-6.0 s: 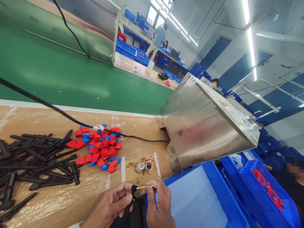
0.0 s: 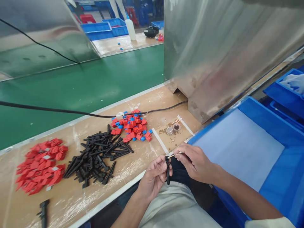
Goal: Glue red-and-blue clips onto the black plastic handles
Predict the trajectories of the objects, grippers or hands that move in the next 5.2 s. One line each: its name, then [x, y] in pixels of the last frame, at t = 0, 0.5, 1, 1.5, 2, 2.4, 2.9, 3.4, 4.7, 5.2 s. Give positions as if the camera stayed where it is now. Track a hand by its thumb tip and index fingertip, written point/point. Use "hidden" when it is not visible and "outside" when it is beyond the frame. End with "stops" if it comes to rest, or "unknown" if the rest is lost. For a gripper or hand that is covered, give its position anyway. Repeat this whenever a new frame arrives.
black plastic handle: [168, 170] [166, 167] [166, 165] [161, 169] [157, 169] [154, 169] [146, 161] [141, 164] [129, 167] [128, 168]
wooden cotton swab: [174, 155] [176, 153] [178, 152] [173, 154] [169, 154] [187, 138] [184, 120] [175, 120] stops
red-and-blue clip: hidden hidden hidden hidden hidden hidden hidden hidden [147, 143] [137, 155]
left hand: [168, 164]/[168, 161] [168, 162]/[166, 160] [166, 164]/[167, 159] [162, 166]/[164, 160] [156, 167]/[160, 161] [152, 168]/[160, 160] [143, 160]/[150, 154] [138, 162]/[146, 157] [123, 167]/[134, 158] [123, 164]/[133, 158]

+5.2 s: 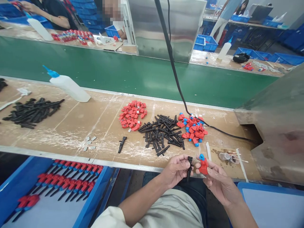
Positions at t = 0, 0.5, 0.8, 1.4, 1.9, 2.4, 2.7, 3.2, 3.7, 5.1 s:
black plastic handle: [189, 168] [190, 169] [189, 169] [193, 173] [196, 175] [200, 174] [199, 173] [197, 175] [196, 173] [216, 207]
red-and-blue clip: [203, 165] [204, 169] [217, 171] [220, 172] [209, 171] [208, 173] [208, 174] [203, 173] [202, 172] outside
left hand: [192, 164]/[191, 162] [193, 166]/[191, 162] [193, 166]/[190, 162] [197, 171]/[194, 166] [201, 176]/[197, 170] [205, 176]/[198, 171] [204, 177]/[196, 172] [204, 179]/[196, 174] [204, 177]/[197, 172] outside/[211, 208]
right hand: [205, 167]/[198, 162] [206, 169]/[202, 155] [221, 181]/[216, 166] [224, 174]/[214, 168] [213, 171]/[205, 164] [212, 171]/[203, 163] [210, 173]/[202, 170] [205, 172]/[200, 170] [206, 171]/[202, 167] [224, 224]/[219, 220]

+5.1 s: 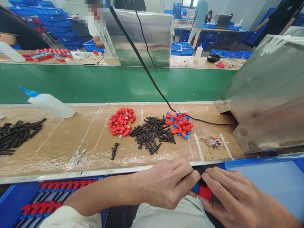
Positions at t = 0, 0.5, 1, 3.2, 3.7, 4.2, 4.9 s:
black plastic handle: [198, 175] [191, 178] [197, 185] hidden hidden hidden hidden
red-and-blue clip: [203, 190] [195, 186] [201, 196] hidden hidden hidden hidden
left hand: [199, 193]/[195, 178] [188, 186]/[191, 178] [193, 192]/[200, 185] [181, 144]/[182, 141] [183, 125]/[183, 122] [183, 130]/[183, 128] [172, 121]/[172, 119]
right hand: [206, 187]/[201, 184] [196, 187]/[198, 186] [200, 193]/[208, 203] [218, 167]/[213, 169] [196, 164]/[191, 166] [200, 159]/[196, 160] [192, 153]/[190, 149]

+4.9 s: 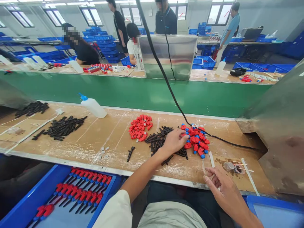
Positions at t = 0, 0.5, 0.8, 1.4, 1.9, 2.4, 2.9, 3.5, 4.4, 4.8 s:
wooden cotton swab: [240, 164] [240, 164] [240, 164] [240, 164] [240, 164] [240, 164] [240, 164] [240, 164] [248, 171] [247, 170]
black plastic handle: [167, 160] [167, 160] [167, 160] [167, 160] [167, 160] [169, 159] [181, 167] [202, 179] [206, 177] [206, 177]
left hand: [187, 135]/[187, 133] [198, 135]/[196, 131] [191, 126]/[189, 125] [169, 129]/[170, 126] [151, 149]/[152, 149] [167, 162]/[168, 160] [184, 170]/[181, 171] [203, 175]/[203, 180] [210, 175]/[207, 178] [208, 175]/[206, 178]
right hand: [206, 176]/[203, 171] [202, 158]/[202, 150] [202, 163]/[201, 154] [197, 187]/[193, 179] [186, 188]/[182, 183] [189, 191]/[184, 190] [195, 187]/[190, 186] [209, 177]/[204, 180] [247, 173]/[245, 171] [248, 172]/[243, 172]

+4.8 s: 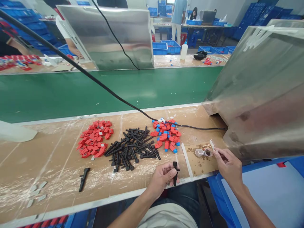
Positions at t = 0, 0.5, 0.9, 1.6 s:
wooden cotton swab: [213, 149] [212, 152] [214, 153] [219, 163]
black plastic handle: [175, 173] [180, 176] [187, 174] [196, 174]
left hand: [178, 170]/[179, 170] [184, 172]/[185, 168] [191, 171]/[191, 168] [199, 170]/[200, 171]
right hand: [214, 150]/[211, 151] [217, 152]/[214, 152] [219, 152]/[217, 153] [225, 161]/[224, 162]

